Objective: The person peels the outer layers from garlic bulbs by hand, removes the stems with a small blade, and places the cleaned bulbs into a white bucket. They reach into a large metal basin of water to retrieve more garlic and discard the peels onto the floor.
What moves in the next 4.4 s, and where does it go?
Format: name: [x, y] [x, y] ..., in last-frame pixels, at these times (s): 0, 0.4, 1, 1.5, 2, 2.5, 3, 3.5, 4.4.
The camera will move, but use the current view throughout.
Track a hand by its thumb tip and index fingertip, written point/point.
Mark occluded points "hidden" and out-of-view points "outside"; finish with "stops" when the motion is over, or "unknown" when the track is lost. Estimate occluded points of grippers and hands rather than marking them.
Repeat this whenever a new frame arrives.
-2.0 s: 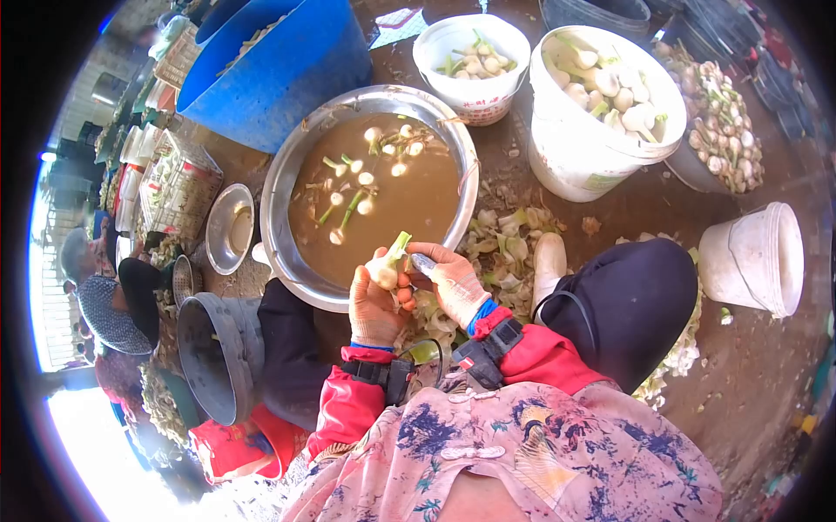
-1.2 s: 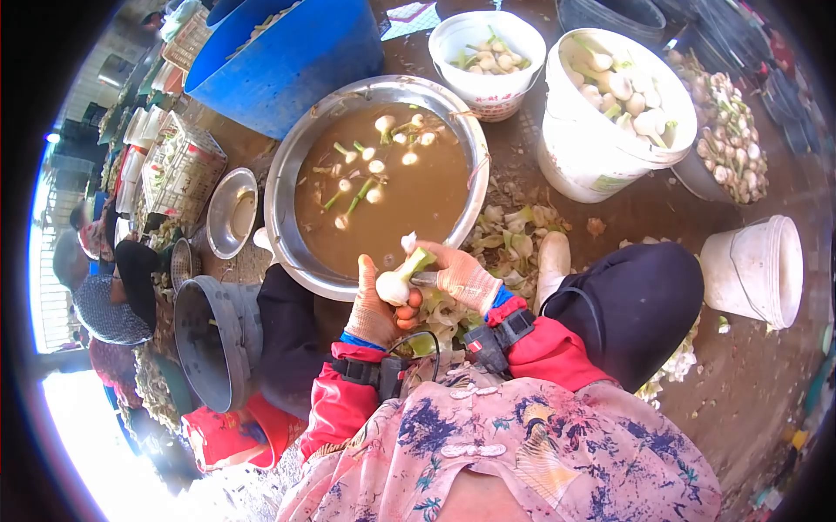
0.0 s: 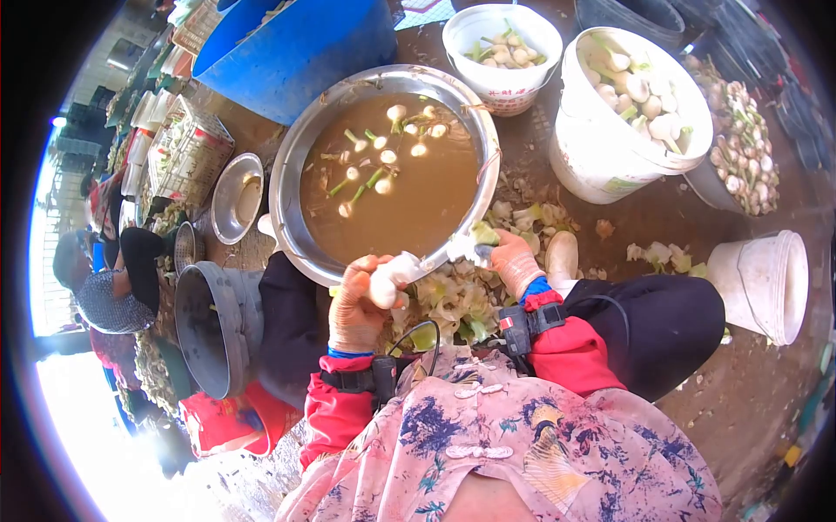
small metal blade: [481, 251] [425, 277] [429, 287] [457, 247] [439, 261] [453, 253] [465, 246] [459, 233] [447, 254]
garlic bulb with green stem: [384, 284] [400, 278] [389, 267] [424, 266] [427, 269] [583, 81] hidden hidden hidden
garlic bulb with short stem: hidden hidden hidden hidden hidden hidden [394, 186] [428, 218] [411, 263]
left hand: [360, 275]/[375, 262] [388, 272]/[389, 260] [369, 269]/[373, 249] [403, 264]/[410, 249] [411, 276]/[409, 237] [530, 108]/[551, 87] [392, 182]/[386, 185] [414, 205]/[423, 200] [384, 253]/[407, 240]
right hand: [476, 249]/[473, 242] [431, 279]/[413, 259] [440, 284]/[423, 257] [457, 249]/[451, 224] [447, 263]/[433, 240] [449, 283]/[436, 273] [465, 247]/[454, 234] [460, 238]/[452, 216] [447, 255]/[432, 234]

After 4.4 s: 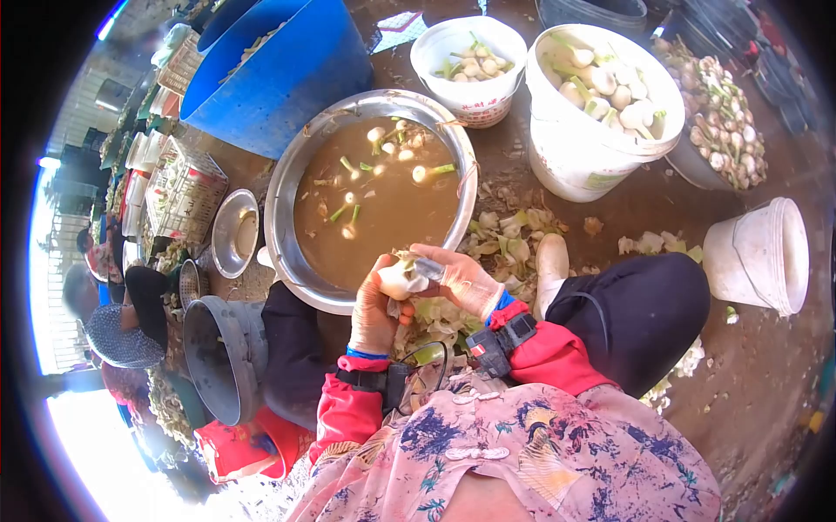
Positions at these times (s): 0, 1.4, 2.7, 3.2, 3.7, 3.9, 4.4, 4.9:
small metal blade: [428, 269] [456, 250] [455, 250] [490, 250] [512, 210] [519, 196] [567, 120] [424, 266]
garlic bulb with short stem: [396, 281] [390, 299] [425, 259] [513, 201] [503, 191] [500, 187] [530, 89] hidden
garlic bulb with long green stem: [421, 174] [421, 174] [421, 174] [421, 174] [421, 174] [419, 177] [405, 211] [405, 286]
left hand: [369, 274]/[393, 259] [364, 277]/[394, 275] [352, 275]/[393, 269] [363, 281]/[371, 274] [394, 215]/[392, 211] [429, 177]/[413, 157] [389, 212]/[402, 199] [424, 297]/[406, 261]
right hand: [428, 270]/[413, 251] [451, 255]/[444, 242] [460, 238]/[446, 217] [487, 249]/[489, 242] [512, 204]/[501, 192] [521, 196]/[517, 186] [577, 112]/[569, 94] [421, 266]/[417, 240]

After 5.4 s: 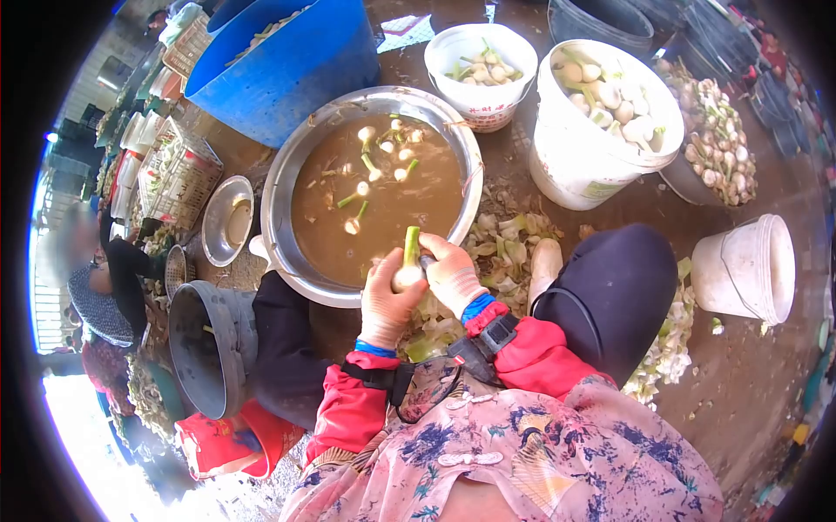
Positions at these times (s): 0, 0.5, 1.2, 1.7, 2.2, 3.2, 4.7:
small metal blade: [427, 261] [414, 264] [380, 289] [388, 289] [396, 288] [412, 271] [390, 269]
garlic bulb with long green stem: [409, 277] [388, 280] [361, 295] [353, 316] [383, 304] [197, 312] hidden
garlic bulb with green stem: [353, 226] [353, 226] [353, 226] [353, 226] [353, 226] [353, 226] [360, 287]
left hand: [418, 279]/[399, 254] [390, 283]/[374, 258] [338, 278]/[353, 276] [334, 308]/[346, 288] [398, 309]/[367, 268] [188, 347]/[197, 304] [378, 291]/[361, 265]
right hand: [430, 266]/[419, 238] [414, 263]/[404, 251] [384, 287]/[368, 273] [435, 304]/[423, 299] [402, 289]/[384, 269] [404, 270]/[400, 256] [394, 268]/[378, 247]

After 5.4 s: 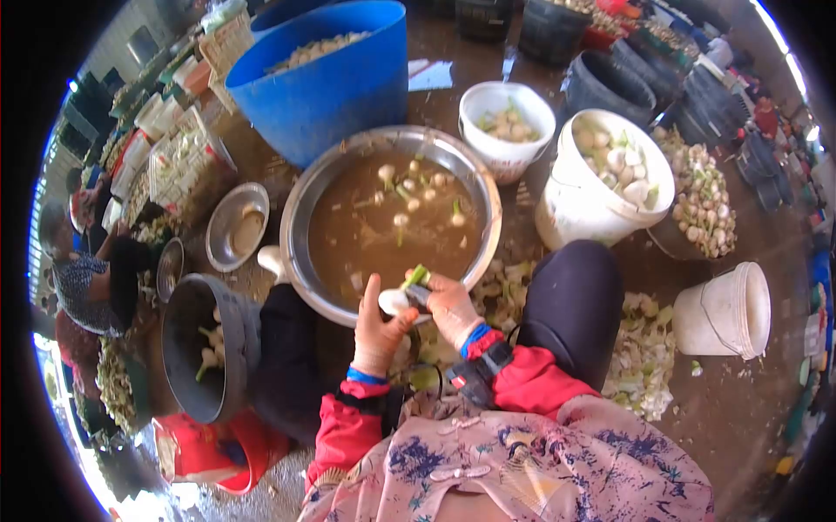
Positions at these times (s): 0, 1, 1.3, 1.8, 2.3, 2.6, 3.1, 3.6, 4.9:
small metal blade: [418, 295] [440, 289] [435, 298] [426, 313] [452, 277] [571, 214] [470, 263] [476, 260] [440, 297]
garlic bulb with green stem: [393, 301] [391, 329] [362, 328] [412, 296] [436, 275] [603, 154] hidden hidden hidden
garlic bulb with green stem: [401, 219] [401, 219] [401, 219] [401, 219] [401, 219] [401, 219] [417, 215] hidden [438, 299]
left hand: [406, 307]/[380, 279] [371, 309]/[397, 312] [323, 312]/[359, 301] [377, 299]/[390, 291] [413, 306]/[412, 307] [443, 328]/[437, 343] [413, 234]/[415, 217] [451, 282]/[451, 280] [442, 312]/[429, 284]
right hand: [418, 296]/[407, 278] [436, 287]/[430, 271] [459, 335]/[441, 331] [425, 314]/[415, 283] [451, 273]/[445, 263] [572, 207]/[562, 197] [469, 270]/[463, 249] [473, 254]/[470, 246] [442, 295]/[438, 274]

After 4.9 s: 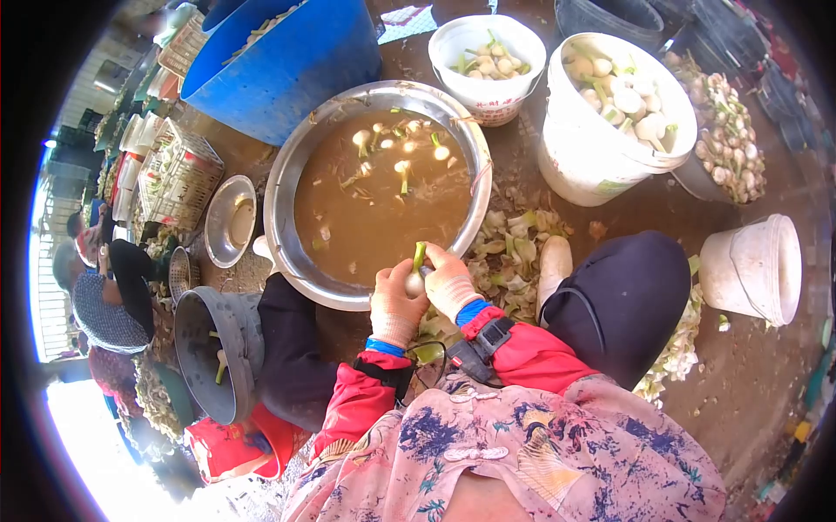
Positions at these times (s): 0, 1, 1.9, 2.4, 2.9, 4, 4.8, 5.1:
small metal blade: [426, 271] [410, 275] [448, 249] [422, 305] [424, 268] [496, 226] [464, 229] [453, 237]
garlic bulb with green stem: [414, 283] [387, 283] [385, 307] [370, 306] [395, 293] [609, 84] hidden hidden
garlic bulb with green stem: [402, 167] [402, 167] [402, 167] [402, 167] [402, 167] hidden [447, 206] [440, 246]
left hand: [427, 291]/[409, 262] [358, 267]/[368, 255] [371, 284]/[386, 283] [346, 288]/[366, 287] [376, 284]/[384, 273] [449, 92]/[466, 94] [443, 210]/[448, 207] [432, 259]/[421, 234]
right hand: [428, 270]/[422, 246] [408, 277]/[396, 260] [441, 248]/[436, 241] [434, 304]/[415, 288] [425, 272]/[414, 247] [494, 233]/[493, 212] [469, 227]/[471, 203] [452, 232]/[436, 230]

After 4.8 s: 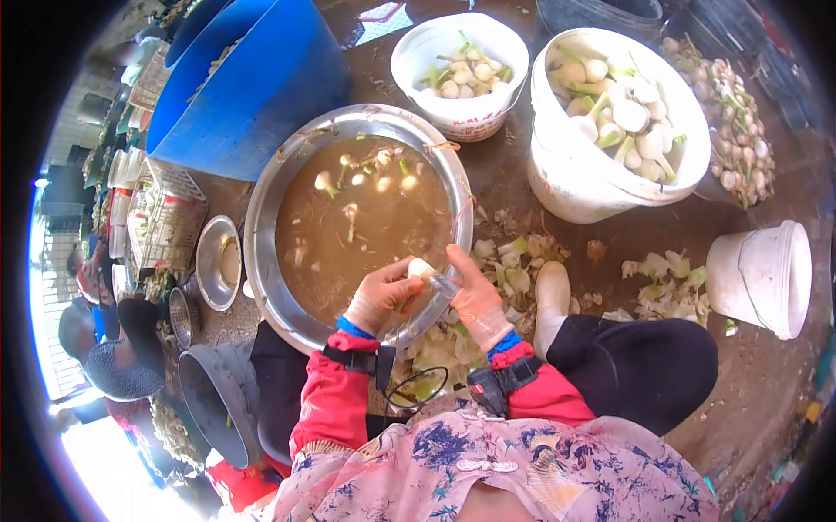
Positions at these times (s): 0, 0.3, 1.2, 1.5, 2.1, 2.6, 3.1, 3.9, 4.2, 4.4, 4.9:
small metal blade: [444, 284] [430, 302] [425, 333] [411, 332] [401, 343] [445, 313] [410, 373] [458, 290] [457, 284] [447, 283] [428, 306]
garlic bulb with green stem: [419, 270] [415, 321] [386, 365] [390, 365] [373, 346] [360, 387] [367, 373] [616, 112] hidden hidden hidden
small garlic bulb with stem: [350, 210] [350, 210] [350, 210] [350, 210] [350, 210] [350, 210] [350, 210] [350, 210] [350, 210] [361, 229] [404, 299]
left hand: [416, 275]/[424, 264] [408, 330]/[397, 299] [362, 357]/[380, 325] [392, 364]/[382, 323] [413, 358]/[357, 323] [340, 362]/[355, 352] [338, 348]/[369, 347] [476, 218]/[493, 189] [357, 205]/[339, 206] [391, 205]/[370, 196] [390, 285]/[396, 273]
right hand: [449, 283]/[450, 253] [427, 300]/[412, 293] [421, 332]/[405, 314] [411, 332]/[400, 315] [399, 345]/[387, 330] [437, 312]/[431, 294] [419, 365]/[391, 343] [455, 286]/[453, 266] [463, 296]/[452, 258] [445, 277]/[442, 260] [426, 304]/[422, 283]

